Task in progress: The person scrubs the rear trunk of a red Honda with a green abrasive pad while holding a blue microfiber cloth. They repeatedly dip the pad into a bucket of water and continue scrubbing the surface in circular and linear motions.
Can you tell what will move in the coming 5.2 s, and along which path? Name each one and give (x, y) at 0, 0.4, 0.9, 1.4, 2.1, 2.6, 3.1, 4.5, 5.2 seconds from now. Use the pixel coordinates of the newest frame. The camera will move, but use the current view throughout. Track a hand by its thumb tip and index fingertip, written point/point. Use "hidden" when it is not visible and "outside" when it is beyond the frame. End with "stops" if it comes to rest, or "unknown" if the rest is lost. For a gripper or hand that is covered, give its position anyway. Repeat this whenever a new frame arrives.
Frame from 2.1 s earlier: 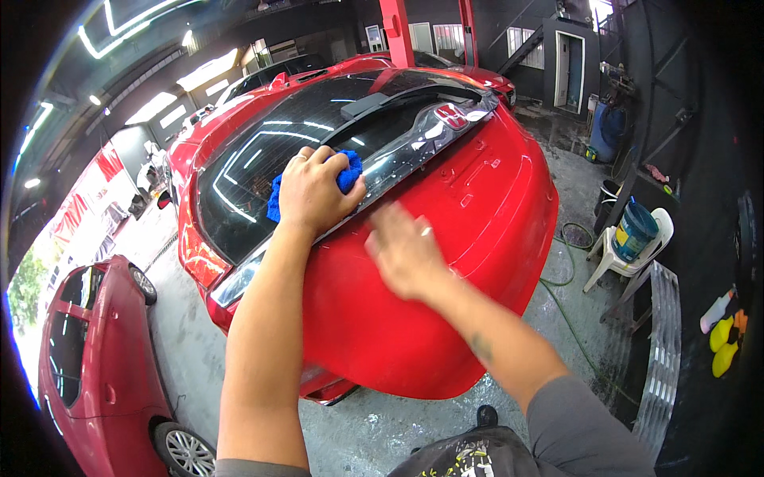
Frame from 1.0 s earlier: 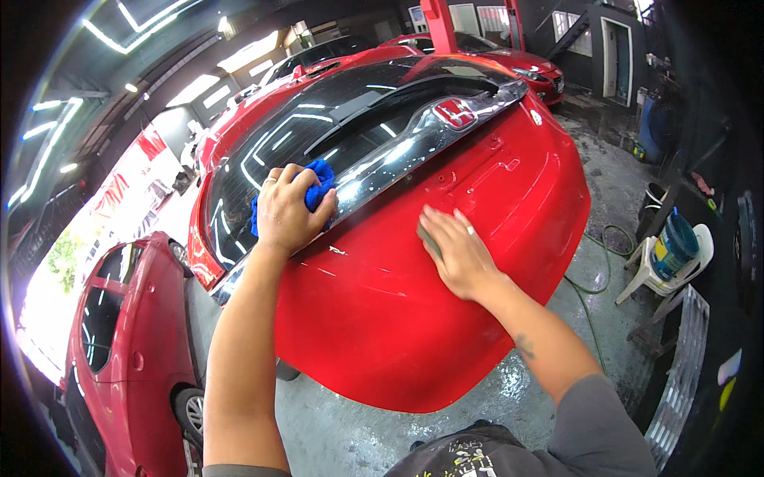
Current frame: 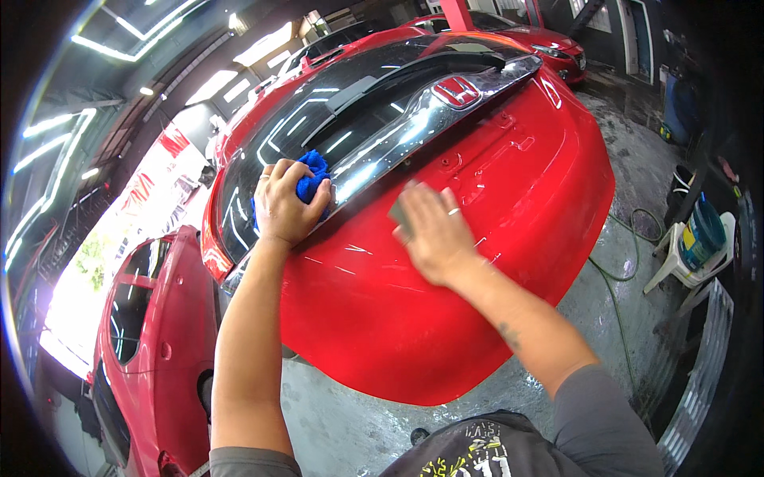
green abrasive pad: (402, 215) (418, 195) (362, 249) (407, 198) (332, 241) (347, 271) (351, 266) (366, 216) (419, 279)
left hand: (323, 185)/(307, 181) (333, 180)/(316, 174) (336, 180)/(318, 172) stops
right hand: (390, 239)/(398, 200) (399, 222)/(407, 192) (368, 257)/(376, 221) (394, 221)/(402, 185) (341, 282)/(338, 242) (353, 302)/(337, 261) (353, 296)/(349, 254) (347, 247)/(355, 212) (409, 301)/(418, 264)

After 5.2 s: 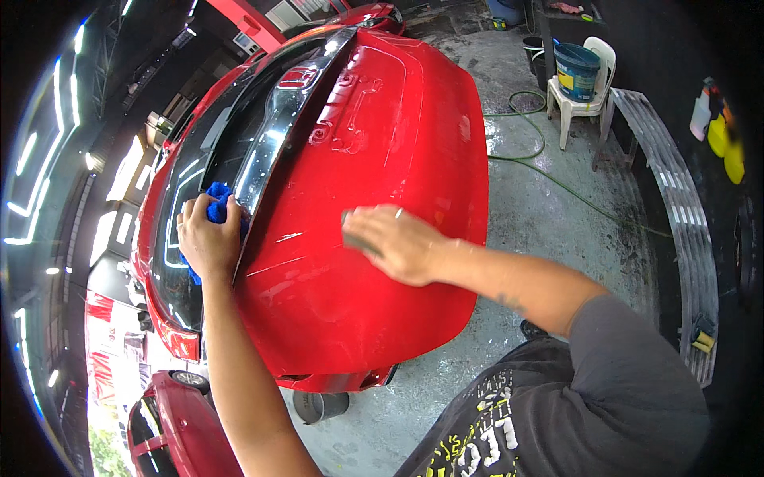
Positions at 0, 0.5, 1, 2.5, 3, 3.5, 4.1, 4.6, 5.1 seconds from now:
blue microfiber cloth: (211, 217) (212, 224) (215, 219) (213, 228) (211, 228) (212, 232) (204, 252) (218, 212) (223, 193)
green abrasive pad: (357, 235) (365, 217) (327, 238) (305, 248) (288, 267) (311, 264) (399, 195) hidden hidden
left hand: (229, 201)/(214, 208) (230, 204)/(214, 210) (231, 205)/(214, 211) (233, 202)/(217, 206) (234, 201)/(216, 203) (236, 199)/(217, 199) (236, 206)/(215, 200) (259, 176)/(238, 171) (272, 170)/(247, 150)
right hand: (362, 259)/(348, 224) (370, 231)/(365, 202) (339, 255)/(321, 219) (331, 268)/(313, 242) (310, 284)/(292, 251) (334, 280)/(309, 249) (405, 208)/(390, 180) (522, 187)/(527, 172) (513, 202)/(519, 187)

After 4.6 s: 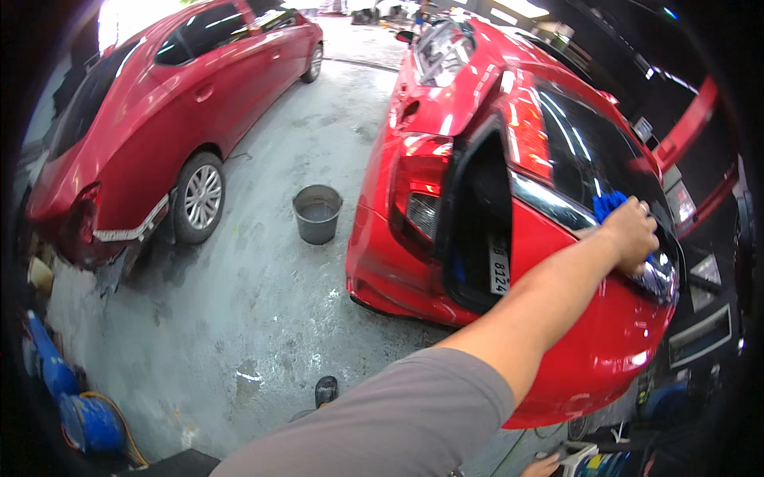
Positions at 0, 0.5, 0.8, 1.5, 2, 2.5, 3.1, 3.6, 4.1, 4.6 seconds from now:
blue microfiber cloth: (614, 210) (625, 217) (627, 223) (614, 221) (573, 331) (578, 322) (572, 226) (568, 226) (573, 226) (575, 226)
green abrasive pad: hidden hidden hidden hidden hidden (609, 385) (578, 341) (581, 315) (584, 280) (586, 279)
left hand: (640, 270)/(643, 245) (640, 282)/(654, 259) (632, 291)/(659, 265) (622, 284)/(647, 256) (581, 371)/(590, 359) (584, 344)/(589, 329) (581, 242)/(589, 216) (582, 243)/(592, 221) (590, 247)/(601, 222) (590, 248)/(601, 223)
right hand: (553, 437)/(558, 439) (546, 432)/(550, 434) (544, 439)/(549, 441) (533, 435)/(536, 435) (528, 476)/(522, 473) (610, 382)/(617, 363) (574, 359)/(587, 331) (574, 334)/(592, 305) (577, 314)/(595, 280) (576, 312)/(594, 280)

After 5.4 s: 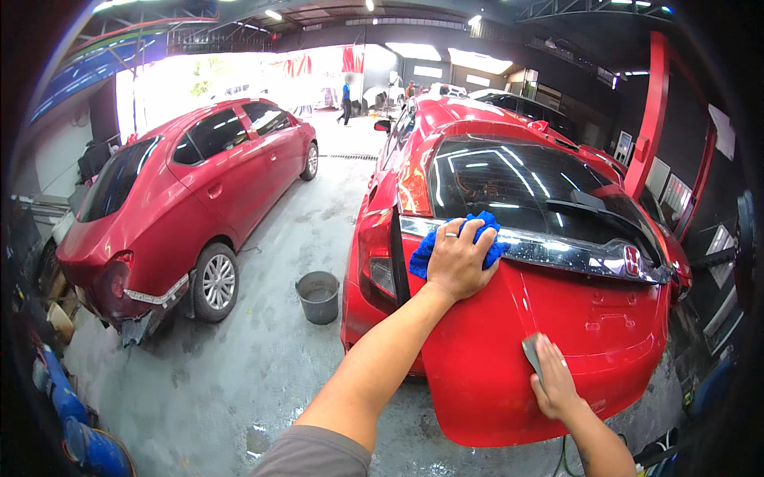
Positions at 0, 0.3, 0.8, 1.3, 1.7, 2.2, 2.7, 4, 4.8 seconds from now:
blue microfiber cloth: (461, 243) (456, 242) (461, 242) (461, 240) (463, 242) (462, 242) (544, 345) (477, 227) (478, 227)
green abrasive pad: (532, 353) (515, 309) (532, 357) (526, 357) (558, 366) (580, 446) outside (512, 331) (521, 339)
left hand: (496, 259)/(494, 232) (493, 259)/(490, 232) (494, 259)/(492, 232) (490, 256)/(487, 229) (494, 258)/(491, 231) (497, 261)/(491, 237) (570, 378)/(574, 362) (508, 245)/(502, 223) (507, 244)/(503, 222)
right hand: (533, 372)/(540, 338) (518, 339)/(523, 302) (533, 379)/(540, 346) (519, 372)/(533, 349) (550, 378)/(563, 357) (590, 446)/(586, 437) (572, 474)/(576, 468) (513, 345)/(526, 310) (518, 351)/(526, 319)

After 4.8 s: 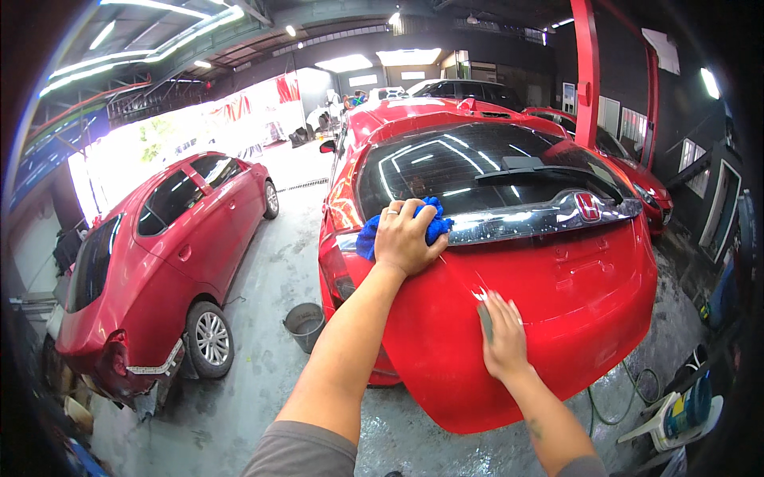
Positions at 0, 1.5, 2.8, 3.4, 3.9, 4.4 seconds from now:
green abrasive pad: (486, 318) (465, 279) (466, 274) (519, 278) (474, 315) (542, 309)
right hand: (486, 330)/(484, 298) (466, 283)/(480, 262) (462, 288)/(475, 262) (505, 286)/(522, 265) (478, 325)/(492, 296) (541, 320)/(550, 301)

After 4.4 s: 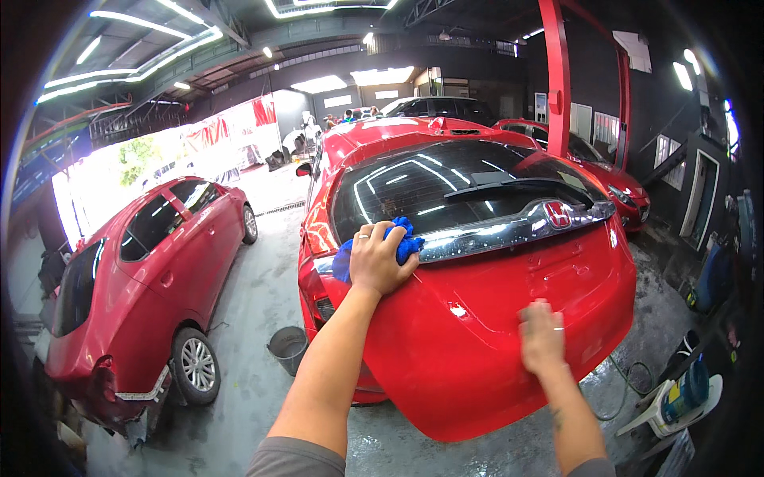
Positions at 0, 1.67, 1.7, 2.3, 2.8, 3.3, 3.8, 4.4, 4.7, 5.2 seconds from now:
green abrasive pad: (526, 316) (561, 322) (547, 320) (512, 325) (568, 298) (563, 290) (543, 304) (555, 289) (565, 279) (565, 304)
right hand: (525, 326)/(534, 308) (549, 332)/(560, 314) (535, 332)/(546, 314) (517, 331)/(524, 309) (562, 296)/(567, 283) (557, 293)/(563, 278) (549, 307)/(553, 287) (549, 299)/(555, 280) (560, 285)/(566, 268) (564, 309)/(565, 290)

